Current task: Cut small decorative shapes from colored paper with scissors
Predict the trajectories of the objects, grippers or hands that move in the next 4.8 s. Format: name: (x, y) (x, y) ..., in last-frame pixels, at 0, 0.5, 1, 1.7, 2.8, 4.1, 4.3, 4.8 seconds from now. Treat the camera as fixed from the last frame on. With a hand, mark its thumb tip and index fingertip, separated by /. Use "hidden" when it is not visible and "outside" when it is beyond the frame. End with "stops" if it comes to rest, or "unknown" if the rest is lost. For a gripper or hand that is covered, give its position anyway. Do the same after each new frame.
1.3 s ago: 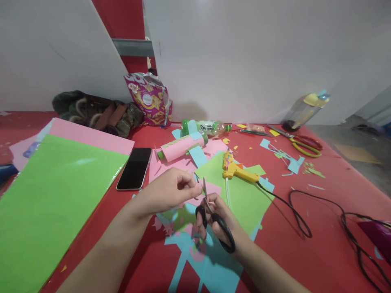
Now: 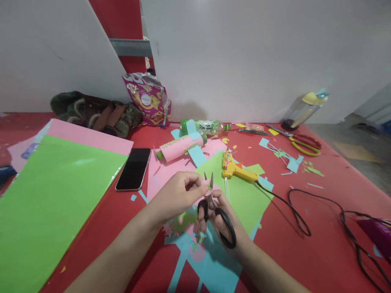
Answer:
black-handled scissors: (213, 210) (214, 210) (214, 209) (214, 207) (221, 199) (224, 200) (224, 198) (229, 195)
small green paper piece: (209, 189) (210, 189) (210, 188) (210, 187) (207, 187) (205, 206) (205, 205) (209, 201)
left hand: (210, 184)/(199, 197) (214, 185)/(204, 199) (212, 183)/(199, 196) (210, 184)/(199, 195) (208, 186)/(197, 196) (200, 207)/(192, 210) (203, 202)/(195, 210) (204, 199)/(198, 207)
right hand: (219, 217)/(208, 203) (219, 217)/(210, 202) (216, 215)/(211, 202) (214, 212)/(211, 201) (222, 203)/(215, 195) (206, 206)/(219, 191) (206, 206)/(220, 191) (211, 201)/(227, 189)

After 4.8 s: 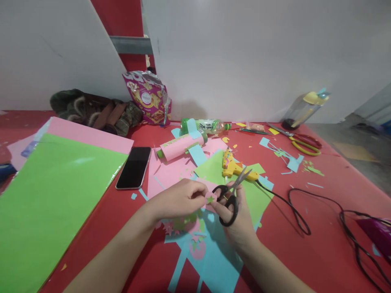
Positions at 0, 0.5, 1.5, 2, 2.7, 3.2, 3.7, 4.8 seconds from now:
black-handled scissors: (230, 194) (230, 194) (210, 209) stops
small green paper piece: (210, 199) (212, 199) (201, 179) (203, 182) stops
left hand: (204, 197)/(199, 206) (213, 195)/(204, 206) (201, 177)/(195, 188) (202, 180)/(194, 190) (202, 179)/(196, 190) (202, 180)/(195, 191) (203, 180)/(199, 190) (203, 182)/(195, 193)
right hand: (212, 199)/(228, 188) (212, 197)/(227, 187) (212, 218)/(206, 201) (213, 217)/(206, 201) stops

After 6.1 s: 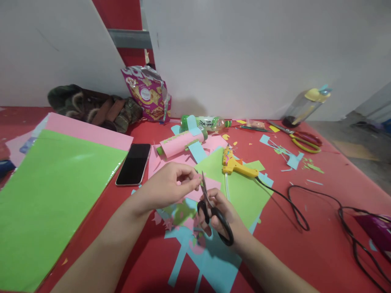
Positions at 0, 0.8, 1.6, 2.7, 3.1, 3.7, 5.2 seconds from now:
black-handled scissors: (210, 208) (208, 210) (208, 209) (208, 209) (208, 209) (220, 195) (226, 193)
small green paper piece: (200, 181) (199, 183) (199, 184) (200, 184) (199, 184) (205, 193) (210, 195)
left hand: (202, 180)/(192, 191) (201, 181)/(188, 193) (200, 182)/(189, 194) (201, 183)/(188, 194) (201, 182)/(190, 193) (203, 190)/(192, 197) (205, 195)/(196, 201)
right hand: (213, 219)/(204, 202) (212, 219)/(203, 203) (212, 220)/(204, 204) (212, 217)/(203, 203) (211, 218)/(203, 202) (207, 204)/(215, 189) (210, 196)/(222, 185)

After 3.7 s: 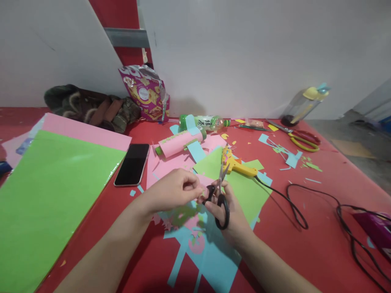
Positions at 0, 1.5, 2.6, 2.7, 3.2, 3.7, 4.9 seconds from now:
black-handled scissors: (219, 195) (225, 192) (209, 206) stops
small green paper piece: (203, 193) (208, 194) (199, 177) (199, 178) (200, 181) (199, 184) (199, 186)
left hand: (202, 189)/(191, 197) (204, 194)/(195, 201) (199, 179)/(190, 188) (200, 180)/(190, 190) (200, 184)/(187, 192) (200, 186)/(189, 194) (199, 189)/(191, 198)
right hand: (206, 203)/(213, 188) (209, 196)/(220, 184) (202, 213)/(205, 196) (202, 215)/(205, 197) (203, 214)/(205, 195) (202, 218)/(202, 198) (205, 218)/(205, 204)

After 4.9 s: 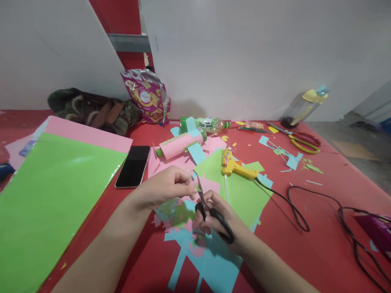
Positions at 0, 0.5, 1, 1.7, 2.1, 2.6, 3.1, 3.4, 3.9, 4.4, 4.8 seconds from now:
black-handled scissors: (208, 211) (210, 210) (210, 209) (210, 207) (224, 195) (221, 198) (221, 201) (220, 201) (225, 197) stops
small green paper piece: (199, 188) (201, 188) (202, 188) (198, 180) (206, 199) (205, 205) (204, 209) (205, 206) (207, 205) (212, 200) (212, 199)
left hand: (199, 191)/(191, 201) (202, 191)/(196, 198) (202, 191)/(197, 198) (200, 180)/(194, 187) (201, 198)/(191, 206) (199, 207)/(190, 212) (197, 210)/(189, 213) (199, 208)/(189, 212) (202, 204)/(197, 210) (211, 200)/(200, 209) (208, 200)/(204, 209)
right hand: (206, 220)/(205, 207) (210, 219)/(205, 205) (209, 217)/(206, 204) (208, 213)/(205, 201) (210, 198)/(221, 187) (203, 206)/(219, 190) (202, 211)/(217, 191) (202, 210)/(217, 191) (208, 204)/(223, 188) stops

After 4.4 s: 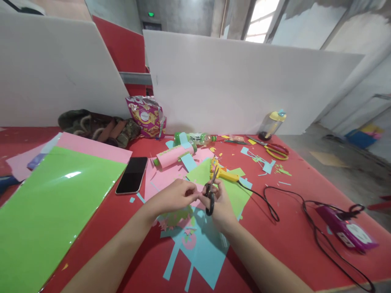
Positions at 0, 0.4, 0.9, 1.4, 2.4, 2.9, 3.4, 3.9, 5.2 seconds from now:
black-handled scissors: (210, 191) (210, 191) (204, 196) (199, 200) (199, 201) (198, 200) (198, 200) (199, 198) (203, 196)
small green paper piece: (199, 194) (199, 194) (189, 174) (191, 177) (192, 186) (192, 186) (193, 185) (195, 185) (198, 181)
left hand: (198, 194)/(190, 202) (196, 194)/(193, 203) (189, 176)/(183, 184) (190, 176)/(185, 185) (191, 184)/(185, 193) (192, 184)/(181, 192) (192, 183)/(185, 193) (194, 182)/(188, 190) (201, 177)/(195, 191)
right hand: (196, 195)/(210, 184) (197, 195)/(210, 184) (193, 200)/(200, 189) (196, 205)/(196, 196) (195, 207)/(197, 198) (194, 205)/(197, 198) (192, 204)/(197, 198) (197, 201)/(197, 195) (199, 198)/(200, 194)

